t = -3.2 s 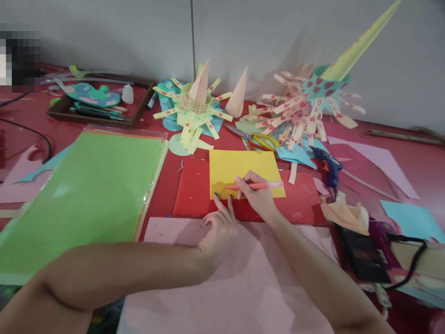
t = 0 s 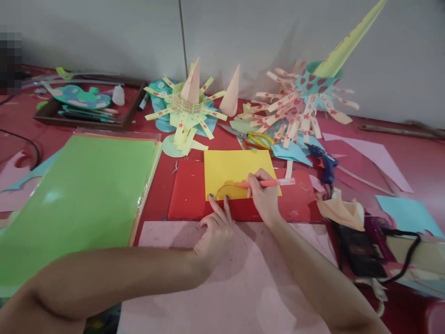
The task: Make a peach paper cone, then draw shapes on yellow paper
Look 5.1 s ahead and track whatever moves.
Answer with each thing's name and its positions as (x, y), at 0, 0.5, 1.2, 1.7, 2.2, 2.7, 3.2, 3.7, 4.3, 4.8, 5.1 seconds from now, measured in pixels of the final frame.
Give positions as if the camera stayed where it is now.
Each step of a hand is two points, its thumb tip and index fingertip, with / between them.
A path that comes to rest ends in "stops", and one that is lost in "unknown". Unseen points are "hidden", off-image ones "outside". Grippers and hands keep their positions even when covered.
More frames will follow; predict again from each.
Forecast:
left hand: (217, 221)/(229, 203) (216, 220)/(229, 203) (215, 220)/(229, 202) (215, 220)/(237, 204) (216, 221)/(237, 203) (215, 219)/(234, 202) (217, 218)/(239, 202) stops
right hand: (250, 174)/(256, 187) (243, 175)/(248, 189) (255, 173)/(261, 186) (254, 167)/(255, 180) (254, 168)/(253, 181) (257, 165)/(252, 178) (240, 174)/(248, 186) (246, 173)/(253, 186) (250, 175)/(258, 187) (254, 179)/(263, 189) (252, 177)/(259, 190)

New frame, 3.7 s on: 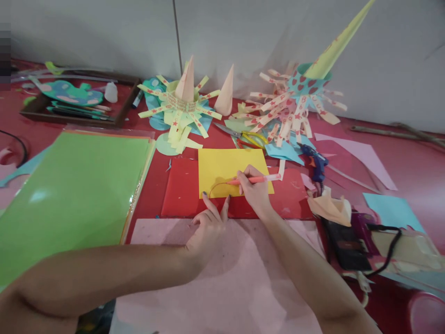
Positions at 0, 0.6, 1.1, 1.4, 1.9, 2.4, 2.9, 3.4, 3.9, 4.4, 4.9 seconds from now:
orange-red pen: (253, 180) (257, 181) (261, 183) (260, 185) (261, 186) (263, 188) (259, 188) (263, 188) (263, 188) (266, 183) (258, 187)
right hand: (239, 171)/(246, 184) (242, 173)/(251, 185) (246, 177)/(255, 186) (244, 175)/(251, 188) (246, 180)/(256, 189) (247, 180)/(255, 191) (244, 179)/(253, 191) (247, 186)/(256, 192) (248, 186)/(258, 192) (250, 172)/(257, 188) (241, 175)/(246, 190)

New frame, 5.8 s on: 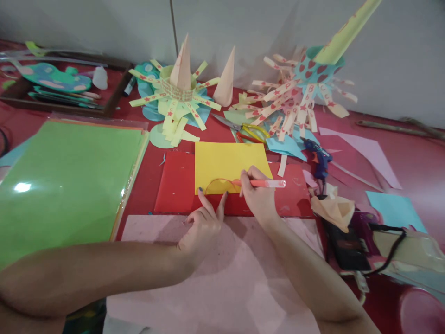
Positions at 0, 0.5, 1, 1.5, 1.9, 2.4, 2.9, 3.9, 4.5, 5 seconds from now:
right hand: (243, 172)/(249, 188) (247, 177)/(256, 188) (244, 173)/(249, 190) (245, 177)/(252, 190) (249, 179)/(258, 190) (249, 180)/(259, 191) (247, 172)/(253, 189) (248, 176)/(255, 189) (251, 179)/(261, 188) (252, 179)/(262, 189)

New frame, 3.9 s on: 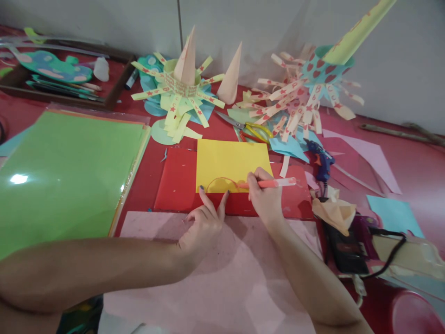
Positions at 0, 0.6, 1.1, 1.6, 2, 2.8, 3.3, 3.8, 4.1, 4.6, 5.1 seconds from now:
orange-red pen: (266, 184) (268, 182) (268, 182) (268, 183) (276, 175) (268, 170) (266, 169) (268, 170) (262, 173) (254, 164) (248, 171)
right hand: (251, 175)/(257, 189) (253, 179)/(263, 189) (254, 179)/(264, 189) (254, 179)/(265, 190) (261, 164)/(265, 178) (256, 159)/(255, 172) (253, 158)/(250, 171) (257, 156)/(252, 170) (247, 161)/(246, 173) (245, 151)/(240, 167) (235, 161)/(233, 155)

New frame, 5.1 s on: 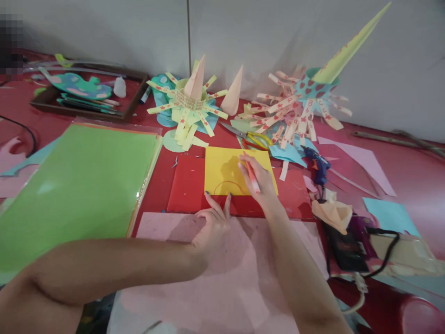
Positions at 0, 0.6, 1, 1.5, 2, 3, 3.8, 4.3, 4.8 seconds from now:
orange-red pen: (252, 174) (245, 178) (258, 176) (238, 183) (235, 185) stops
left hand: (216, 215)/(231, 197) (220, 217)/(239, 202) (219, 216)/(227, 197) (216, 220)/(220, 206) (213, 221)/(223, 203) (210, 216)/(206, 214) (211, 221)/(219, 203) stops
right hand: (240, 166)/(237, 161) (237, 176)/(237, 164) (246, 163)/(239, 164) (218, 176)/(226, 188) (215, 177)/(225, 190) (216, 176)/(224, 187) (211, 181)/(224, 192) stops

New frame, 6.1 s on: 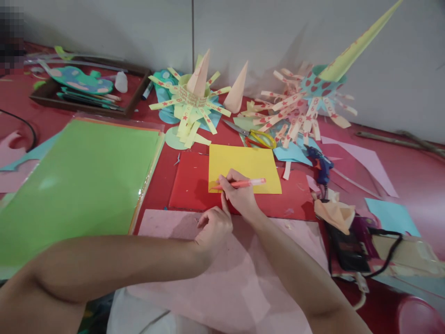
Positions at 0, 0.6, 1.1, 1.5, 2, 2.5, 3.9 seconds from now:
orange-red pen: (238, 185) (238, 185) (238, 185) (244, 183) (238, 185) (244, 183) (242, 176)

